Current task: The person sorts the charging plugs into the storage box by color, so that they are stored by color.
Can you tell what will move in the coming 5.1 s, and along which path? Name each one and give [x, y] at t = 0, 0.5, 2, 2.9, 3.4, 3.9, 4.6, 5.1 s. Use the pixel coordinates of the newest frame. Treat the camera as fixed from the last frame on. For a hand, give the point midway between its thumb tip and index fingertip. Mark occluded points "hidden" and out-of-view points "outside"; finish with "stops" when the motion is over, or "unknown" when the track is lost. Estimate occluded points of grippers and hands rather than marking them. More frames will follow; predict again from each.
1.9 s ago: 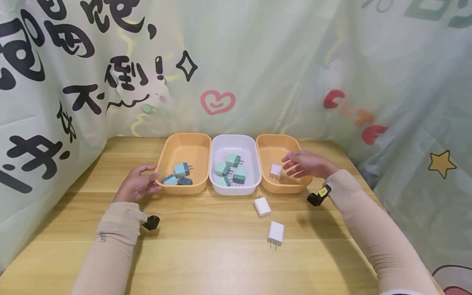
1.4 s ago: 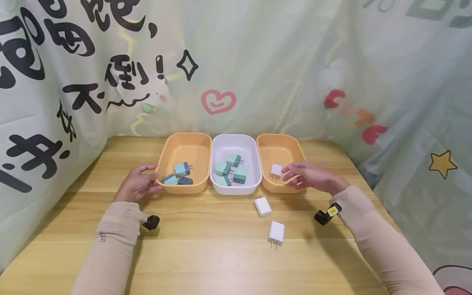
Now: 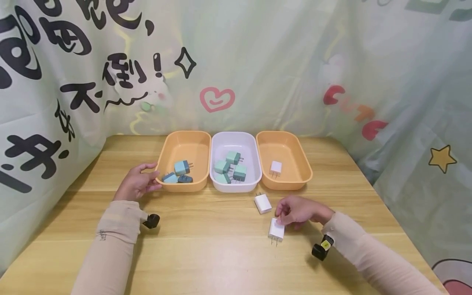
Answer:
white charging plug: [277, 229] [276, 229] [278, 195] [274, 164] [273, 154] stops
right hand: [282, 222] [282, 228] [280, 191] [277, 160] [277, 151] [275, 150] [276, 146] [283, 142]

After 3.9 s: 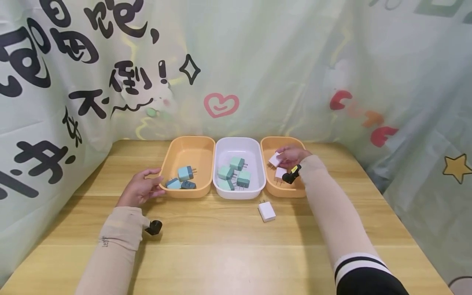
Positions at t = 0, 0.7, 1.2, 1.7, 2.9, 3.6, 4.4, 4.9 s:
white charging plug: [267, 211] [267, 211] [267, 211] [267, 211] [267, 211] [266, 211] [270, 215] [278, 195]
right hand: [280, 156] [280, 152] [288, 148] [289, 151] [281, 190] [269, 211] [272, 216] [280, 192]

